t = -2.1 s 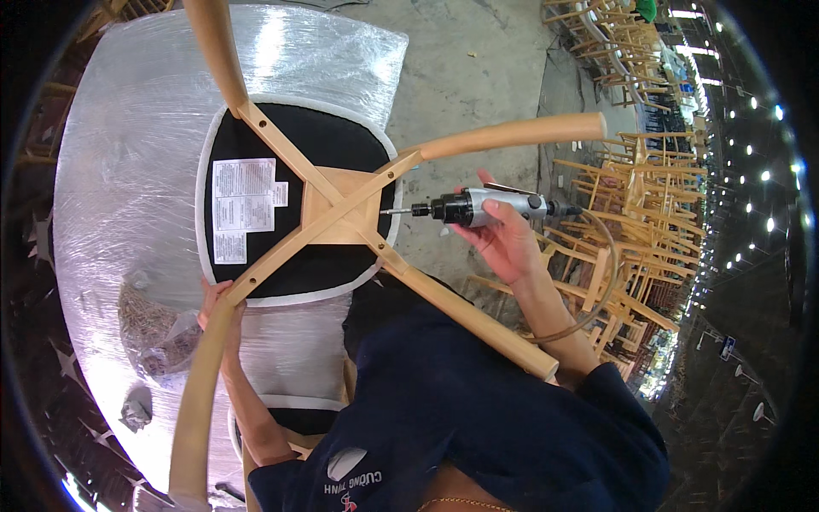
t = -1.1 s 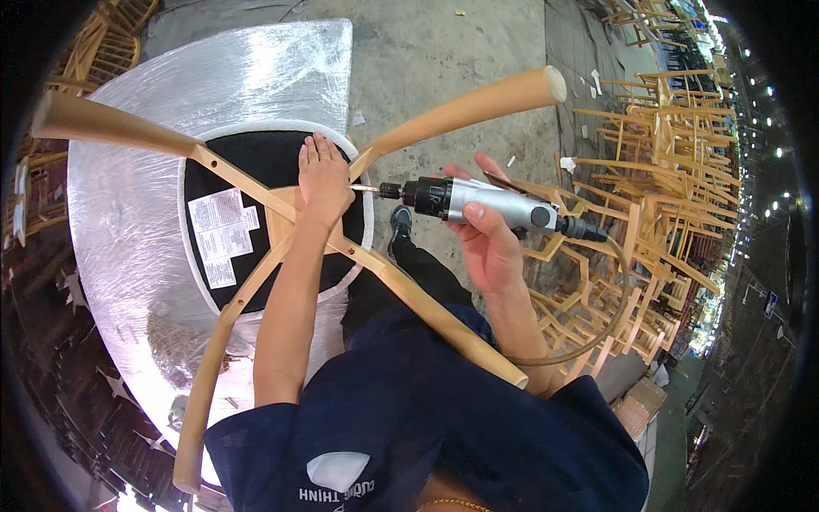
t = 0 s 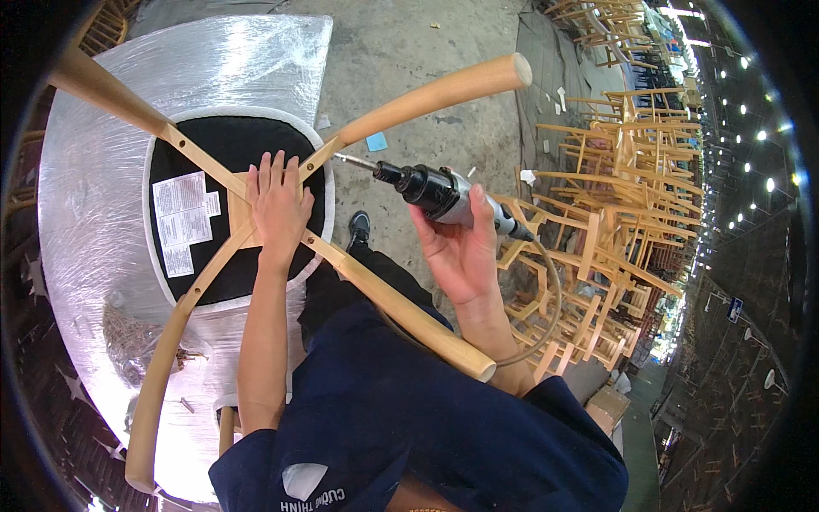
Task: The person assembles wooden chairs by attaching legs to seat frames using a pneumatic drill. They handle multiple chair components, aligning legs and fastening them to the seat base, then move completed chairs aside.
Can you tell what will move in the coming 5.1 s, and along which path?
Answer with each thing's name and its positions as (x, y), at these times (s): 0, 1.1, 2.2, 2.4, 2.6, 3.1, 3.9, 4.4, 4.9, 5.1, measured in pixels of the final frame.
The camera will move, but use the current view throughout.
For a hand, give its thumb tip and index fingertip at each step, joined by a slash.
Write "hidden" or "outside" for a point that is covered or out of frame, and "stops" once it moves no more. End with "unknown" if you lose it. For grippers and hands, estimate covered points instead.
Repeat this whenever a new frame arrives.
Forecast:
wooden chair with white seat: (243, 211) (249, 211) (253, 207) (248, 206) (246, 204) (244, 206) (251, 203) (248, 207) (233, 213) (235, 226)
pneumatic drill: (445, 197) (379, 159) (349, 172) (355, 157) (343, 159) (366, 196) (363, 237) (350, 240) (358, 239) (359, 223)
left hand: (303, 188)/(294, 155) (300, 173)/(300, 169) (310, 172)/(309, 167) (308, 169)/(305, 165) (308, 168)/(305, 165) (264, 236)/(257, 233) (201, 298)/(186, 287) (201, 297)/(186, 288) (186, 295)/(179, 289) (191, 293)/(170, 288)
right hand: (481, 187)/(442, 174) (343, 168)/(361, 131) (311, 185)/(312, 144) (312, 178)/(318, 146) (310, 178)/(314, 146) (325, 204)/(325, 164) (333, 257)/(324, 223) (322, 260)/(308, 232) (334, 259)/(312, 229) (337, 246)/(321, 218)

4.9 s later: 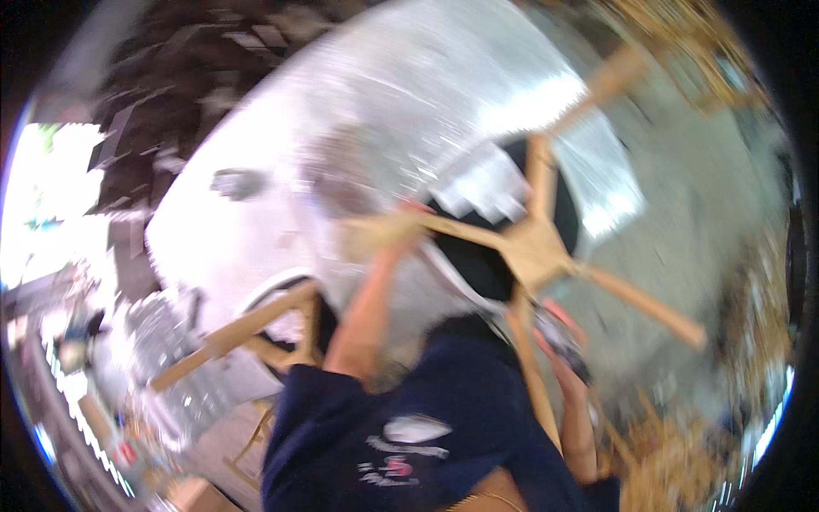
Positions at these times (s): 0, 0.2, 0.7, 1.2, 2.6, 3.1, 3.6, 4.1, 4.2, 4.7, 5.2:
pneumatic drill: (559, 339) (562, 344) (567, 336) (521, 283) (457, 239) (501, 250) (613, 187) (607, 176) (605, 173) (595, 159) (585, 153)
left hand: (431, 218)/(433, 209) (446, 226)/(445, 205) (444, 230)/(437, 203) (433, 221)/(434, 208) (435, 234)/(436, 218) (434, 237)/(434, 218) (433, 235)/(432, 215) (429, 239)/(431, 218) (428, 239)/(432, 219) (432, 233)/(433, 215) (444, 229)/(446, 214)
right hand: (536, 331)/(549, 306) (541, 328)/(554, 307) (548, 319)/(563, 297) (510, 281)/(523, 249) (440, 255)/(443, 225) (465, 251)/(471, 220) (592, 181)/(608, 174) (582, 173)/(599, 166) (580, 172)/(597, 162) (558, 168)/(569, 155) (556, 156)/(577, 146)

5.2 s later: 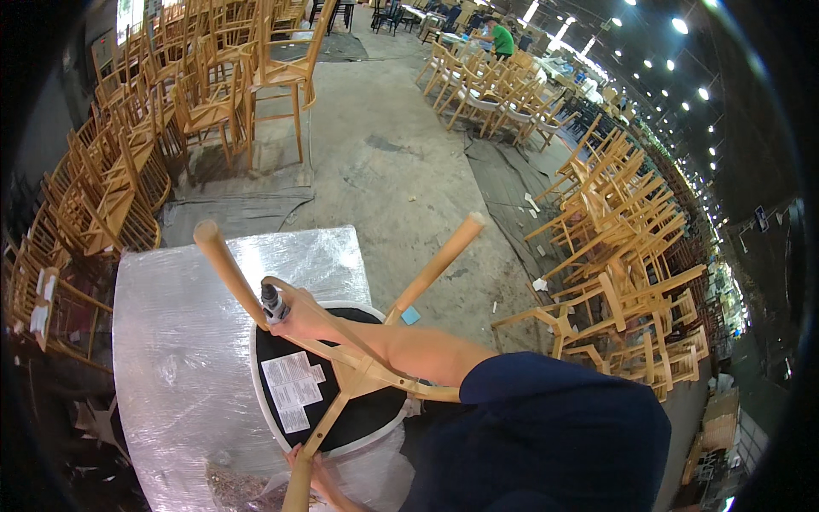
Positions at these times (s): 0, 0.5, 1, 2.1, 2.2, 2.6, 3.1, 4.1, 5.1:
wooden chair with white seat: (343, 374) (344, 368) (344, 368) (344, 368) (341, 375) (435, 311) (522, 303) (485, 309) (485, 309)
pneumatic drill: (273, 302) (318, 296) (512, 350) (389, 489) stops
left hand: (316, 435)/(303, 427) (313, 447)/(285, 451) (444, 427)/(434, 425) (455, 415)/(437, 389) (468, 393)/(457, 371) (520, 268)/(510, 276) (478, 234)/(476, 241) outside (566, 511)/outside
right hand: (270, 327)/(267, 300) (344, 334)/(319, 290) (536, 356)/(526, 334) (536, 359)/(534, 356) (538, 374)/(536, 373) (570, 356)/(553, 364) (640, 263)/(626, 256) (482, 356)/(470, 349) (625, 462)/(624, 456)

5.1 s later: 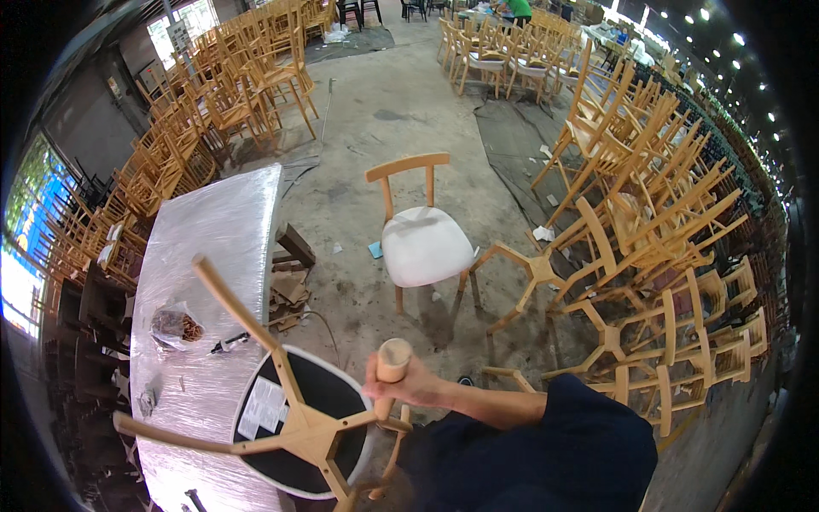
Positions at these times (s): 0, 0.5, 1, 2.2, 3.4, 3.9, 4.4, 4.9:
wooden chair with white seat: (425, 243) (425, 243) (425, 243) (396, 211) (474, 52) (509, 34) (546, 38) (585, 50)
wooden chair with white seat: (307, 429) (451, 262) (417, 184) (431, 177) (459, 74) (493, 54) (525, 35) (564, 42)
left hand: (332, 446)/(319, 448) (369, 366)/(353, 370) (397, 238)/(387, 230) (379, 198)/(382, 210) (409, 50)/(414, 60) (460, 34)/(464, 40) (504, 33)/(507, 39) (548, 43)/(551, 49)
right hand: (361, 392)/(371, 385) (495, 262)/(502, 265) (481, 194)/(487, 197) (437, 201)/(433, 209) unknown

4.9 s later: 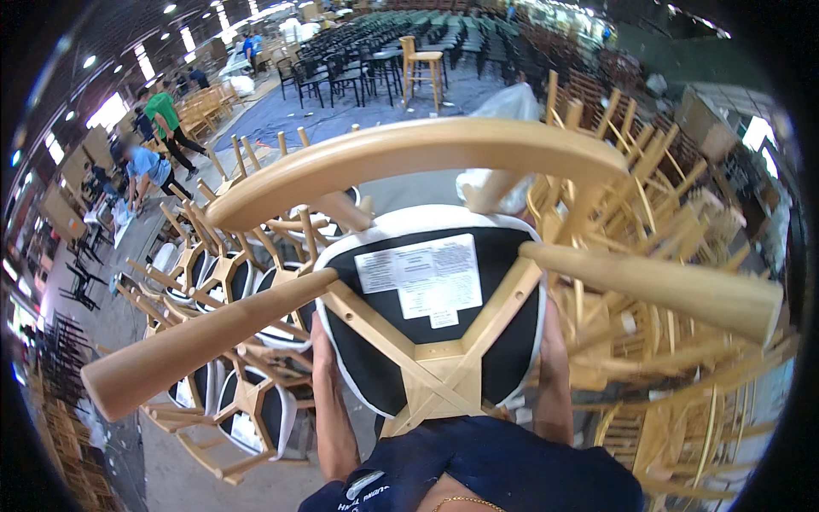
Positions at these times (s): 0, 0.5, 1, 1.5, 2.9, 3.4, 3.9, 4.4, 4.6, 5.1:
wooden chair with white seat: (422, 186) (450, 87) (426, 53) (409, 47) (423, 88) (426, 78) hidden hidden hidden hidden
wooden chair with white seat: (433, 326) (432, 139) (423, 76) (409, 56) (419, 88) (416, 78) (400, 78) hidden hidden hidden
left hand: (318, 303)/(336, 298) (374, 141)/(387, 147) (376, 90)/(382, 93) (370, 71)/(374, 76) (398, 92)/(397, 102) (377, 84)/(378, 88) (419, 128)/(418, 127) (418, 157)/(419, 160) (407, 159)/(408, 164) (421, 252)/(420, 260)
right hand: (536, 284)/(519, 283) (520, 158)/(509, 158) (477, 90)/(471, 94) (446, 71)/(441, 73) (448, 115)/(444, 123) (428, 95)/(429, 94) (391, 114)/(390, 116) (378, 164)/(379, 166) (366, 173)/(370, 175) (349, 265)/(350, 268)

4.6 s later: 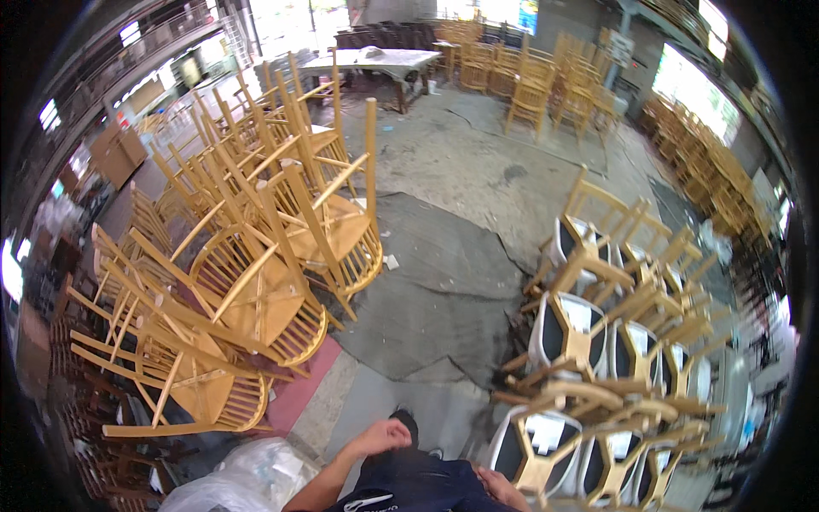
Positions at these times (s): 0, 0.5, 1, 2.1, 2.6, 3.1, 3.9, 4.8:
left hand: (415, 439)/(414, 436) (433, 280)/(434, 280) (437, 168)/(424, 179) (378, 77)/(375, 82) (347, 72)/(345, 75) (314, 72)/(314, 75) (287, 79)/(287, 79) (264, 59)/(265, 61)
right hand: (476, 467)/(468, 475) (505, 308)/(504, 319) (483, 176)/(482, 189) (410, 93)/(411, 94) (367, 77)/(366, 78) (355, 84)/(356, 86) (293, 68)/(295, 69) (290, 54)/(296, 57)

